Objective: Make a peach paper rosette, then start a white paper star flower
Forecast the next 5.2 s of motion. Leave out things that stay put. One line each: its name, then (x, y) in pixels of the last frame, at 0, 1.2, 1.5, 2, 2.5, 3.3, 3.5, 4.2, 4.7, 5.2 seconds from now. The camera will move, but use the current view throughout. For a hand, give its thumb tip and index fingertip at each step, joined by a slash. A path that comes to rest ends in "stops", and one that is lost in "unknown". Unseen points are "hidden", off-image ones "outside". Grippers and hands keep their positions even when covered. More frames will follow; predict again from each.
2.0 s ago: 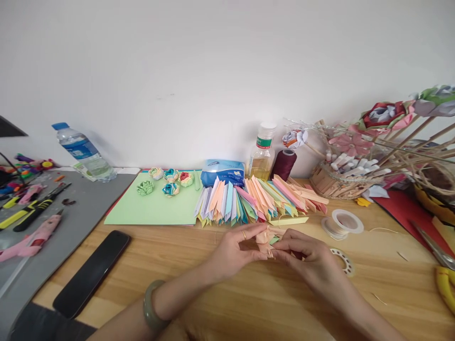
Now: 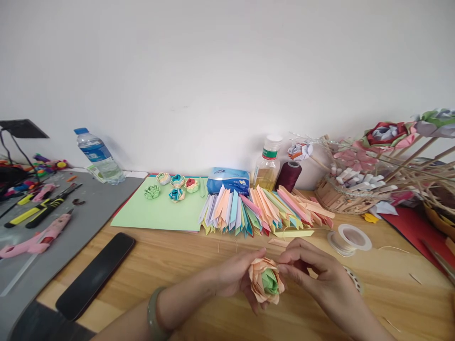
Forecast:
peach paper rosette with green center: (267, 281) (266, 283) (270, 263) (271, 252) (274, 270) (270, 255) (270, 253) (267, 249) (267, 252) (268, 255)
left hand: (263, 247)/(279, 291) (264, 247)/(281, 293) (259, 238)/(280, 258) (250, 228)/(275, 239) (256, 236)/(279, 253) (270, 278)/(270, 239) (274, 282)/(271, 234) (274, 265)/(265, 238) (274, 267)/(266, 242) (275, 272)/(267, 246)
right hand: (279, 262)/(279, 273) (275, 258)/(279, 265) (288, 252)/(283, 243) (275, 260)/(270, 234) (289, 277)/(272, 242) (286, 271)/(281, 268) (285, 269)/(279, 268) (282, 255)/(277, 262) (277, 257)/(278, 270) (284, 259)/(279, 266)

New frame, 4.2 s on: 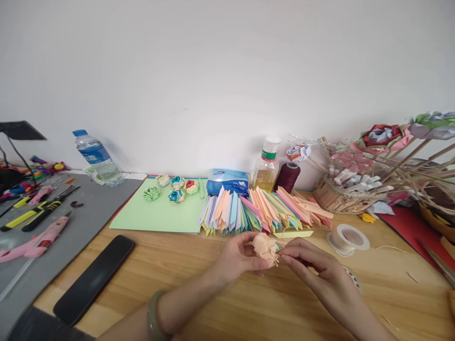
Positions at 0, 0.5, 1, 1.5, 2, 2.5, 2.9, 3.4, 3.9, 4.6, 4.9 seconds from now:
left hand: (274, 266)/(265, 239) (274, 268)/(266, 243) (275, 273)/(267, 247) (274, 270)/(264, 246) (274, 271)/(265, 247) (276, 277)/(270, 244) (271, 263)/(271, 244) (275, 269)/(274, 252) (272, 263)/(270, 242) (275, 269)/(272, 248) (273, 265)/(268, 242)
right hand: (282, 256)/(277, 263) (278, 258)/(278, 270) (284, 259)/(279, 266) (279, 258)/(276, 273) (277, 256)/(279, 272) (276, 265)/(274, 278) (281, 260)/(275, 272) (277, 263)/(277, 274) (276, 264)/(270, 273) (275, 264)/(279, 276) (273, 263)/(278, 273)

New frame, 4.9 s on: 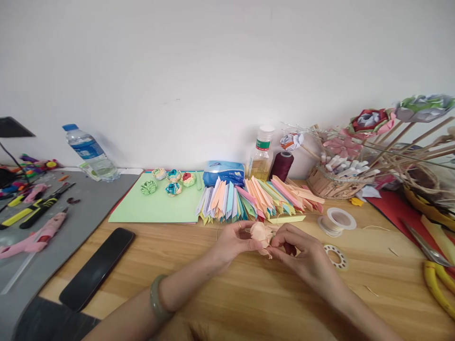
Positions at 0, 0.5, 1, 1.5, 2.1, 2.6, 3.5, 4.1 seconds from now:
left hand: (267, 245)/(263, 226) (268, 252)/(267, 230) (267, 251)/(269, 235) (266, 249)/(265, 229) (266, 255)/(262, 214) (267, 256)/(263, 216) (262, 253)/(267, 224) (267, 262)/(267, 224)
right hand: (268, 244)/(272, 253) (267, 249)/(271, 258) (268, 250)/(268, 258) (270, 246)/(269, 248) (270, 240)/(266, 246) (271, 242)/(272, 248) (279, 250)/(265, 234) (277, 247)/(269, 244)

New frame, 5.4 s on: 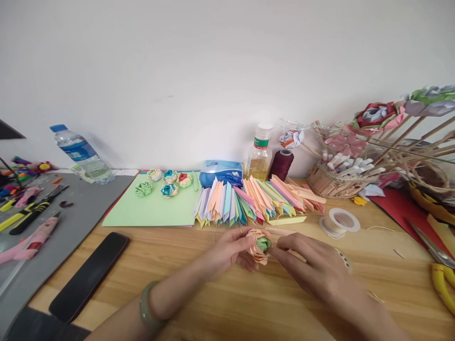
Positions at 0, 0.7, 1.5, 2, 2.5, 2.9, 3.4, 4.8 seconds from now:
peach paper rosette with green center: (259, 245) (261, 247) (291, 242) (305, 227) (305, 236) (304, 242) (313, 238) (312, 233)
white spool of cream cord: (340, 223) (340, 223) (342, 223) (345, 211) stops
left hand: (254, 234)/(264, 234) (250, 231)/(267, 230) (279, 217)/(301, 230) (324, 246)/(305, 213) (332, 261)/(309, 223) (320, 261)/(310, 230) (318, 248)/(312, 223) (317, 250)/(310, 217)
right hand: (284, 254)/(270, 253) (288, 238)/(282, 238) (342, 225)/(340, 214) (335, 232)/(329, 228) (327, 244)/(320, 236) (329, 248)/(317, 246) (339, 246)/(327, 239) (328, 240)/(318, 247)

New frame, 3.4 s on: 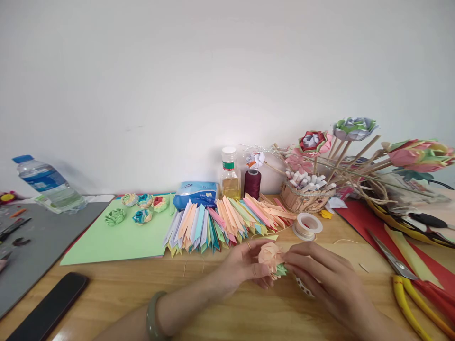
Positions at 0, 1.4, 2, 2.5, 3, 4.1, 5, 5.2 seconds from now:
left hand: (273, 271)/(275, 242) (274, 273)/(270, 237) (276, 277)/(273, 241) (275, 273)/(271, 240) (277, 277)/(273, 241) (278, 281)/(275, 243) (277, 282)/(278, 245) (279, 285)/(280, 247)
right hand: (295, 266)/(283, 260) (282, 262)/(277, 269) (288, 264)/(281, 268) (288, 260)/(280, 270) (280, 261)/(280, 271) (282, 265)/(285, 284) (279, 265)/(279, 277) (280, 269)/(283, 280)

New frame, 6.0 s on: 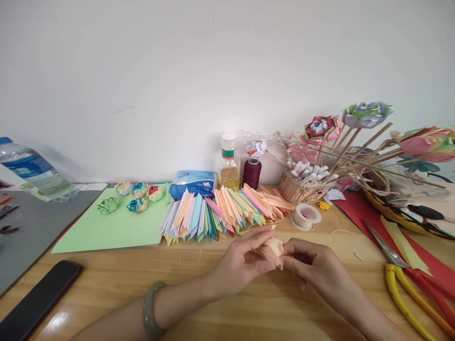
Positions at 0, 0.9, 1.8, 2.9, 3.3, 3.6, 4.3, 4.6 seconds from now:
peach paper rosette with green center: (273, 252) (268, 274) (267, 281) (271, 261) (274, 269) (275, 252) (274, 246) (272, 244)
left hand: (277, 267)/(277, 232) (263, 238)/(279, 278) (261, 241)/(274, 295) (256, 231)/(282, 250) (267, 250)/(284, 251) (264, 250)/(272, 230) (274, 264)/(271, 225) (270, 255)/(269, 223)
right hand: (275, 256)/(278, 265) (278, 263)/(277, 274) (270, 265)/(278, 271) (285, 260)/(277, 256) (289, 271)/(282, 273) (290, 254)/(289, 263) (287, 253)/(286, 258) (284, 247)/(280, 261)

